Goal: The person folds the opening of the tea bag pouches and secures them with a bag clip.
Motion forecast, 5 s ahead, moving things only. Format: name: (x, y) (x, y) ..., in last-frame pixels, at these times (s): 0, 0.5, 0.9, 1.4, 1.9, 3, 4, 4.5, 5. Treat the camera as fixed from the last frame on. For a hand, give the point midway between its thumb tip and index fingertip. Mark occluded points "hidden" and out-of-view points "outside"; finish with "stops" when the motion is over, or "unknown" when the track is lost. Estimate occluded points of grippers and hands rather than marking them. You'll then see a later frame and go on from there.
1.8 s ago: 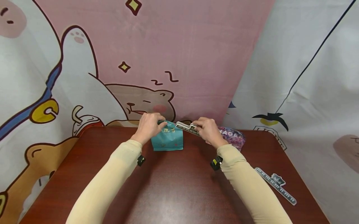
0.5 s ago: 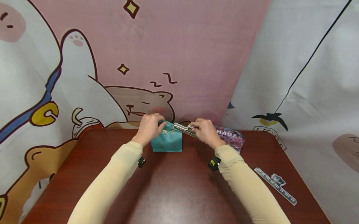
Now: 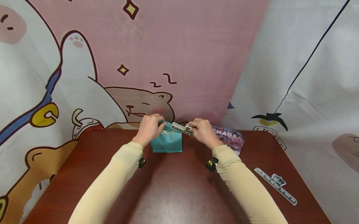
long piano-key bag clip: (186, 130) (184, 129) (181, 129) (181, 128) (180, 128) (179, 128) (176, 127) stops
left hand: (169, 123) (170, 123) (170, 123) (170, 123) (169, 123) (166, 121) (166, 121) (162, 120) (162, 121)
right hand: (192, 127) (191, 127) (189, 126) (189, 126) (189, 125) (187, 125) (183, 124) stops

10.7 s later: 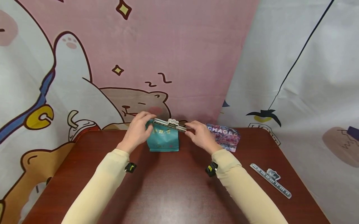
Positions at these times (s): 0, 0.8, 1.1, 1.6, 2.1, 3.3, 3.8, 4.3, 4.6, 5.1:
left hand: (158, 121) (162, 124) (165, 126) (170, 130) (179, 133) (199, 135) (206, 135) (211, 134) (213, 134) (221, 133)
right hand: (189, 128) (198, 132) (203, 134) (212, 137) (220, 139) (236, 136) (239, 135) (240, 133) stops

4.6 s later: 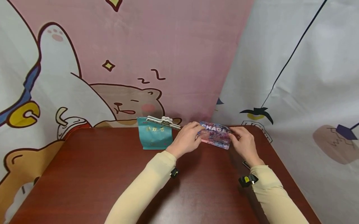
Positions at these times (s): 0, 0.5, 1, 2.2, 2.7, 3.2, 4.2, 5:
purple CHAGEE tea pouch: (215, 135) (219, 136) (221, 136) (222, 137) stops
left hand: (207, 132) (215, 131) (218, 130) (224, 129) stops

